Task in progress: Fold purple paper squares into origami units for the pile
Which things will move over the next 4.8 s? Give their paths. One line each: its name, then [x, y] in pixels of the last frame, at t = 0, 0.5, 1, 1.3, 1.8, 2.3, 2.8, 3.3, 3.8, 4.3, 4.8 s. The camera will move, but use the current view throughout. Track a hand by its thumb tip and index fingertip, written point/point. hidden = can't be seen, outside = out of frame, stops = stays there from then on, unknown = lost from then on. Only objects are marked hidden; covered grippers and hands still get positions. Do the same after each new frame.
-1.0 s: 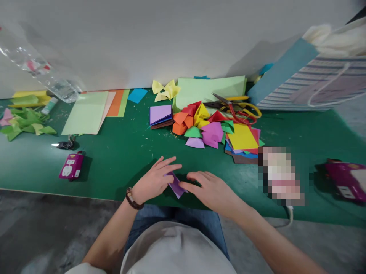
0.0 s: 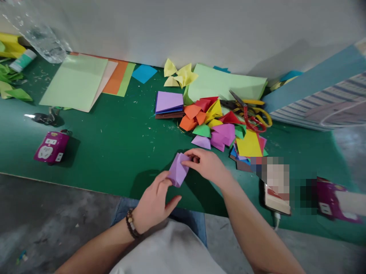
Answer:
left hand: [178, 196]/[176, 182] [177, 188]/[180, 180] [174, 187]/[179, 181] [172, 188]/[178, 181] [189, 205]/[182, 179] [187, 206]/[180, 178] [187, 200]/[180, 176] [186, 200]/[179, 175] [188, 191]/[180, 175] [175, 176]/[176, 173] [175, 176]/[177, 172]
right hand: [183, 161]/[184, 158] [179, 157]/[182, 159] [180, 156]/[181, 159] [180, 156]/[181, 159] [182, 157]/[182, 159] [182, 157]/[183, 158] [181, 156]/[182, 155] [181, 156]/[182, 157] [180, 154]/[180, 155] [182, 155]/[181, 153] [188, 166]/[185, 169]

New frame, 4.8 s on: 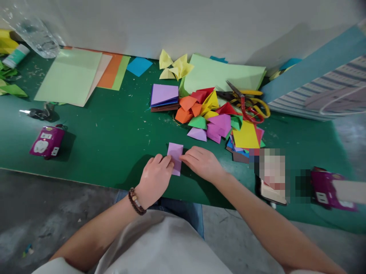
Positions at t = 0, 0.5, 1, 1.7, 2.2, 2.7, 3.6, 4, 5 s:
light purple paper square: [174, 158] [175, 158] [175, 158] [175, 158] [174, 158] [174, 159] [170, 147] [170, 152] [171, 150]
left hand: [170, 168]/[172, 165] [170, 169]/[172, 165] [173, 170]/[173, 166] [172, 170]/[173, 164] [172, 169]/[172, 166] [173, 169]/[173, 165] [154, 158]/[168, 145] [158, 153]/[173, 151] [161, 155]/[169, 160]
right hand: [182, 159]/[180, 162] [182, 170]/[181, 174] [185, 171]/[182, 170] [183, 152]/[183, 155] [185, 142]/[184, 145] [182, 152]/[183, 156] [180, 145]/[179, 137] [182, 160]/[182, 159] [177, 166]/[176, 160]

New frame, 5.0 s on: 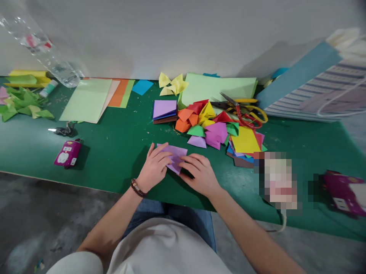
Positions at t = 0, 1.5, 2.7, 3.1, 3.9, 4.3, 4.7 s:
left hand: [164, 162]/[171, 166] [166, 179]/[174, 170] [166, 168]/[175, 162] [167, 167]/[173, 164] [166, 169]/[173, 164] [167, 168]/[173, 164] [171, 173]/[174, 164]
right hand: [180, 172]/[178, 167] [180, 166]/[181, 168] [180, 166]/[179, 165] [177, 171]/[177, 175] [171, 173]/[170, 177] [168, 174]/[170, 178] [188, 180]/[185, 179]

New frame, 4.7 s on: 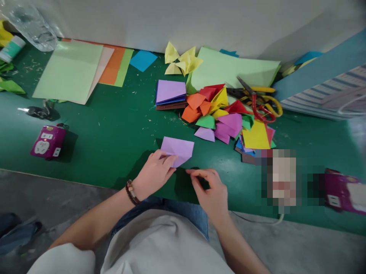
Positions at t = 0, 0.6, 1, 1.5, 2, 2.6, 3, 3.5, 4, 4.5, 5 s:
light purple paper square: [177, 152] [175, 152] [175, 152] [175, 152] [175, 153] [175, 154] [175, 152] [176, 152] [180, 160] stops
left hand: [174, 168]/[178, 158] [177, 182]/[178, 164] [176, 181]/[178, 163] [175, 182]/[178, 165] [175, 180]/[178, 161] [174, 178]/[177, 158] [174, 184]/[180, 169] [172, 180]/[172, 170] [179, 187]/[179, 171] [177, 187]/[178, 173] [177, 202]/[178, 180]
right hand: [194, 176]/[191, 176] [187, 170]/[185, 171] [192, 161]/[190, 162] [200, 155]/[198, 157] [193, 154]/[190, 156] [182, 173]/[179, 174] [188, 156]/[188, 153] [186, 158]/[189, 158] [202, 167]/[194, 159] [199, 176]/[193, 177] [186, 172]/[189, 172]

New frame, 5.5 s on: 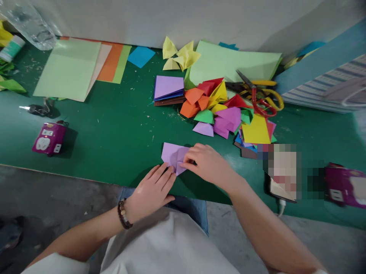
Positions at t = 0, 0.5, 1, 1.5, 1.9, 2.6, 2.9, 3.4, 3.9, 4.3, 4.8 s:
light purple paper square: [176, 158] [176, 158] [176, 157] [178, 158] [179, 157] [182, 156] [182, 157] [174, 155] [171, 152] stops
left hand: [174, 198]/[175, 174] [173, 198]/[177, 175] [172, 198]/[178, 174] [175, 199]/[179, 173] [178, 198]/[181, 170] [169, 171]/[180, 166] [170, 172]/[179, 168] [179, 179]/[180, 168] [180, 188]/[180, 166] stops
right hand: [181, 164]/[188, 167] [181, 163]/[188, 166] [182, 162]/[188, 166] [190, 164]/[188, 164] [186, 171]/[186, 176] [174, 175]/[174, 178] [181, 173]/[180, 180] [205, 172]/[205, 169] [186, 165]/[186, 167] [189, 154]/[190, 159] [191, 153]/[188, 155]

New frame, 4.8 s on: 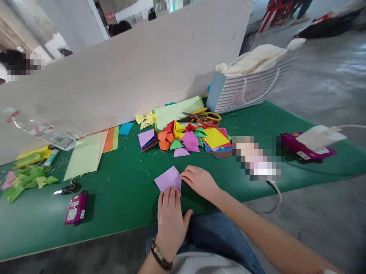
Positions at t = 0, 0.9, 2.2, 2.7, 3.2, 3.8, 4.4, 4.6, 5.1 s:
light purple paper square: [169, 181] [170, 181] [172, 179] [178, 180] [182, 183] [175, 175] [181, 179] [181, 178] [179, 177]
left hand: [188, 209]/[180, 191] [186, 210]/[181, 191] [180, 200]/[181, 189] [182, 201]/[185, 194] [174, 194]/[180, 190] [180, 197]/[177, 184] [181, 202]/[181, 191] [182, 201]/[182, 192] [182, 202]/[183, 186]
right hand: [183, 176]/[183, 179] [189, 182]/[184, 180] [184, 178]/[184, 181] [197, 174]/[188, 169] [197, 187]/[189, 188] [203, 173]/[195, 166] [194, 187]/[190, 190] [189, 184]/[187, 185] [185, 178]/[190, 182]

